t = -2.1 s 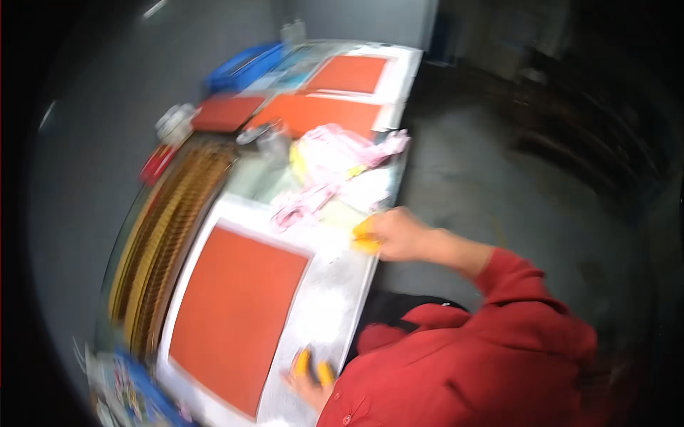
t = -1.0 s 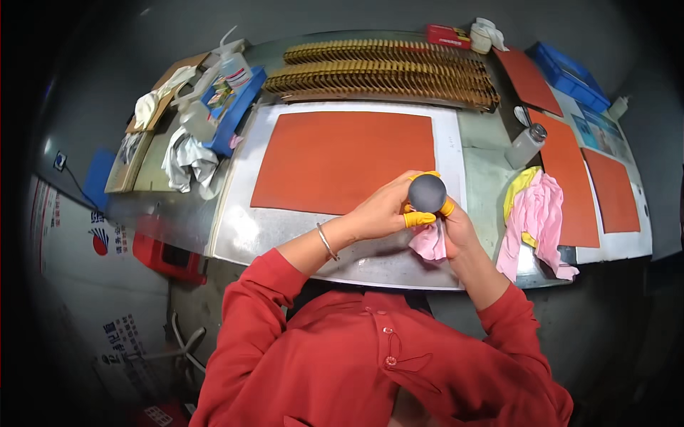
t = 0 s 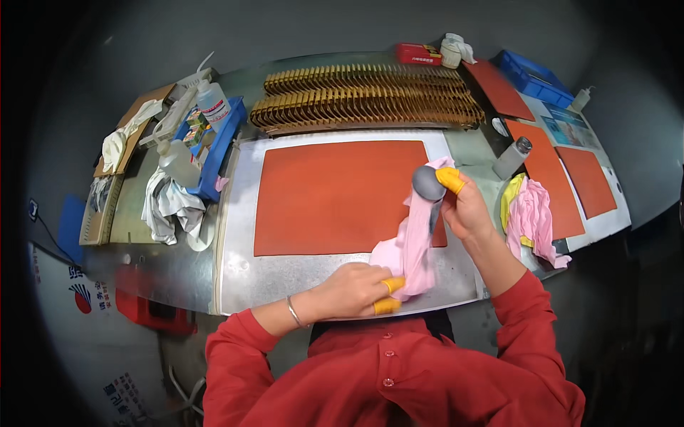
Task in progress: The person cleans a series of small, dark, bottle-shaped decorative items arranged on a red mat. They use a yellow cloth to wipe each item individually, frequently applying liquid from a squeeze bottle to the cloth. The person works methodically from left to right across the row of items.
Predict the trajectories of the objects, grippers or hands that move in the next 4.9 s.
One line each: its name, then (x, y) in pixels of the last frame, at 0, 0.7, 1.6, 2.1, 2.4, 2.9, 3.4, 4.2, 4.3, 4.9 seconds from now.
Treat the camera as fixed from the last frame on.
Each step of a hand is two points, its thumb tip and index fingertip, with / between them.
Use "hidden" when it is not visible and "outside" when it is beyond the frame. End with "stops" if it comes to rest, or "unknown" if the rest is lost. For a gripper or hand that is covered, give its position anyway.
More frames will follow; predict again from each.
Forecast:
pink wiping cloth with dark stains: (415, 235) (403, 181) (414, 232) (452, 221) (458, 223) (431, 213) (370, 281) (390, 241) (393, 224) (385, 239)
left hand: (396, 306)/(399, 286) (376, 172)/(385, 172) (356, 188)/(387, 195) (412, 201)/(415, 192) (433, 214)/(433, 215) (412, 199)/(407, 206) (331, 243)/(329, 252) (327, 242)/(323, 249) (325, 233)/(324, 237) (347, 253)/(350, 254)
right hand: (444, 173)/(438, 173) (430, 169)/(432, 177) (415, 205)/(412, 212) (455, 203)/(455, 207) (451, 188)/(452, 195) (425, 194)/(423, 198) (418, 167)/(419, 170) (413, 192)/(412, 191) (404, 175)/(403, 173) (385, 265)/(385, 254)

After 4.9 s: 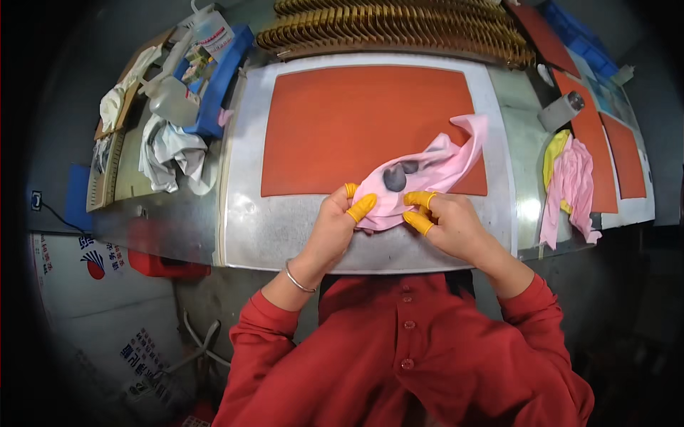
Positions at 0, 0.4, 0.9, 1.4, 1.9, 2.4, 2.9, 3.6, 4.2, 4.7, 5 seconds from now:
pink wiping cloth with dark stains: (415, 179) (439, 180) (451, 182) (436, 192) (425, 201) (416, 230) (451, 259) (403, 212) (491, 200) (450, 202) (427, 204)
left hand: (368, 194)/(372, 196) (385, 202)/(384, 205) (395, 203)/(392, 210) (409, 224)/(383, 167) (395, 217)/(412, 207) (416, 213)/(428, 208) (417, 250)/(432, 202) (399, 171)/(418, 205) (412, 169)/(424, 193) (377, 198)/(371, 174) (345, 173)/(365, 193)
right hand: (413, 211)/(413, 197) (408, 196)/(409, 199) (414, 201)/(416, 207) (421, 199)/(420, 208) (439, 204)/(450, 185) (411, 214)/(391, 185) (399, 224)/(396, 231) (410, 209)/(425, 205) (409, 181)/(413, 161) (379, 176)/(375, 178) (360, 191)/(359, 175)

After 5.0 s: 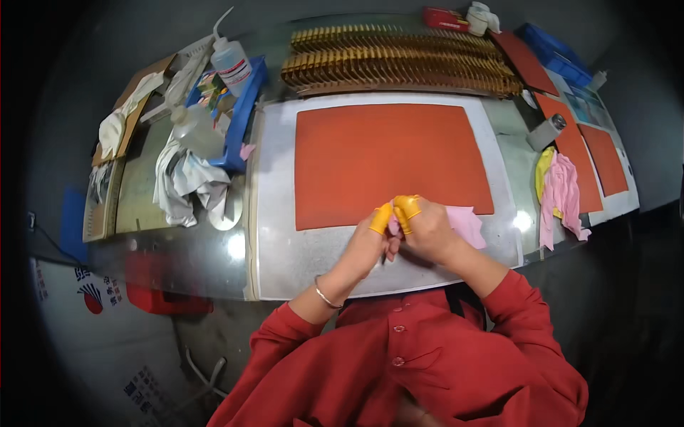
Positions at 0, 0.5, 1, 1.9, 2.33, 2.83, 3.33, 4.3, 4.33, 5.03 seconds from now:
pink wiping cloth with dark stains: (454, 224) (446, 226) (501, 234) (518, 225) (518, 224) (518, 226) (517, 225) (518, 220) (519, 222) (502, 223)
glass panel with black bottle shape: hidden hidden hidden hidden hidden (501, 77) (518, 76) (457, 175) stops
glass panel with black bottle shape: hidden hidden hidden hidden hidden (504, 77) (523, 77) (419, 183) (418, 184) (416, 179)
glass panel with black bottle shape: hidden hidden hidden hidden hidden (506, 77) (525, 77) (419, 183) (416, 184) (382, 184)
glass panel with black bottle shape: hidden hidden hidden hidden hidden (504, 77) (523, 77) (418, 183) (415, 184) (350, 179)
glass panel with black bottle shape: hidden hidden hidden hidden hidden (502, 77) (518, 76) (410, 185) (408, 186) (321, 191)
left hand: (383, 203)/(399, 220) (423, 223)/(418, 221) (489, 108)/(484, 74) (491, 90)/(476, 56) (503, 97)/(487, 61) (507, 96)/(492, 64) (519, 97)/(514, 58) (405, 202)/(415, 161) (400, 202)/(410, 164) (321, 221)/(335, 155)
right hand: (396, 218)/(396, 204) (445, 196)/(440, 198) (519, 214)/(517, 213) (516, 229)/(519, 223) (517, 228)/(520, 222) (516, 229)/(518, 224) (518, 225)/(518, 222) (523, 222)/(520, 219) (524, 222)/(521, 218) (502, 203)/(498, 205)

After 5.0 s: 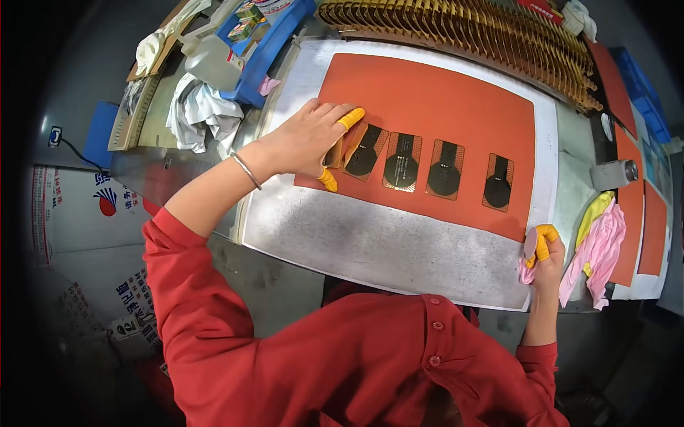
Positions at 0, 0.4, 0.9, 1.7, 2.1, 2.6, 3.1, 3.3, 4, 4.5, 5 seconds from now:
pink wiping cloth with dark stains: (528, 256) (508, 250) (471, 251) (434, 285) (327, 75) (262, 21) (253, 28) (251, 28) (397, 98) (425, 164) (422, 166)
glass panel with black bottle shape: (336, 149) (354, 150) (332, 141) stops
left hand: (327, 182)/(361, 113) (350, 176)/(376, 121) (417, 231)/(425, 209) (414, 254)/(396, 208) (213, 103)/(183, 95) (241, 62)/(211, 57) (242, 62)/(219, 59) (241, 61)/(219, 60) (257, 101)/(244, 79) (294, 109)/(288, 92) (284, 103)/(280, 93)
right hand: (538, 234)/(532, 234) (516, 224)/(509, 222) (491, 225)/(483, 220) (404, 222)/(397, 223) (297, 21)/(297, 36) outside outside outside (324, 52)/(326, 61) (345, 152)/(354, 145) (346, 152)/(353, 148)

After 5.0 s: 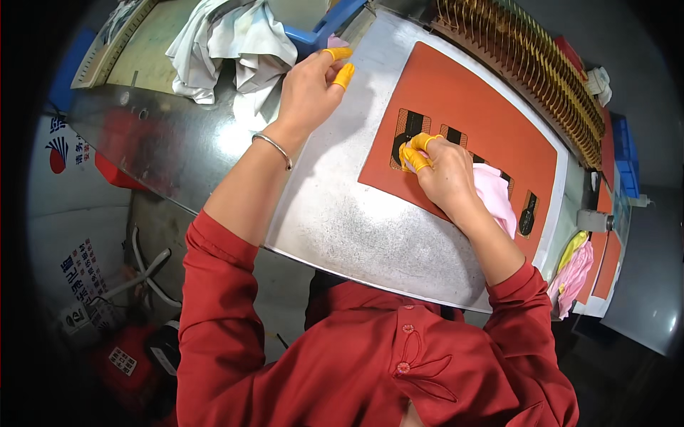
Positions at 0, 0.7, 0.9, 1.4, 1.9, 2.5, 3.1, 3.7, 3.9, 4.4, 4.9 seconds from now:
pink wiping cloth with dark stains: (489, 192) (491, 178) (493, 175) (490, 171) (494, 182) (497, 168) (486, 130) (485, 138) (485, 140) (484, 147) (493, 140)
left hand: (347, 71)/(342, 58) (319, 55)/(319, 59) (315, 55)/(320, 63) (314, 64)/(322, 68) (315, 70)/(326, 68) (316, 71)/(326, 71) (320, 75)/(325, 76) (320, 77)/(322, 78) (322, 74)/(323, 77) (321, 74)/(326, 73) (323, 73)/(326, 72)
right hand: (410, 153)/(414, 150) (413, 139)/(413, 137) (413, 135)/(415, 131) (407, 145)/(411, 141) (410, 166)/(413, 159) (419, 156)/(419, 150) (414, 117)/(414, 113) (420, 119)/(418, 114) (424, 119)/(423, 113) (409, 147)/(407, 141) (414, 132)/(412, 126)

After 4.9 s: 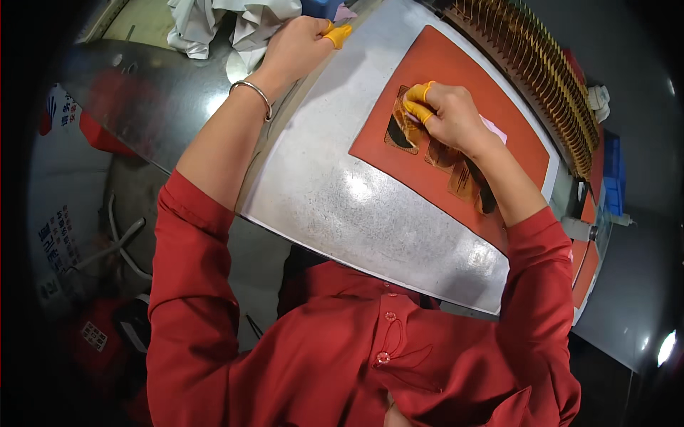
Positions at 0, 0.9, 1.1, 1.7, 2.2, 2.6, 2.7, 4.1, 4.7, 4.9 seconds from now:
pink wiping cloth with dark stains: (492, 131) (486, 145) (485, 148) (504, 163) (500, 169) (504, 169) (501, 168) (504, 175) (508, 168) (502, 170)
right hand: (412, 112)/(410, 106) (416, 91)/(418, 88) (407, 127)/(404, 119) (458, 159)/(460, 157) (437, 152)/(441, 151) (440, 149)/(444, 145) (439, 152)/(442, 149) (440, 158)/(447, 157) (443, 132)/(449, 130) (436, 147)/(441, 141)

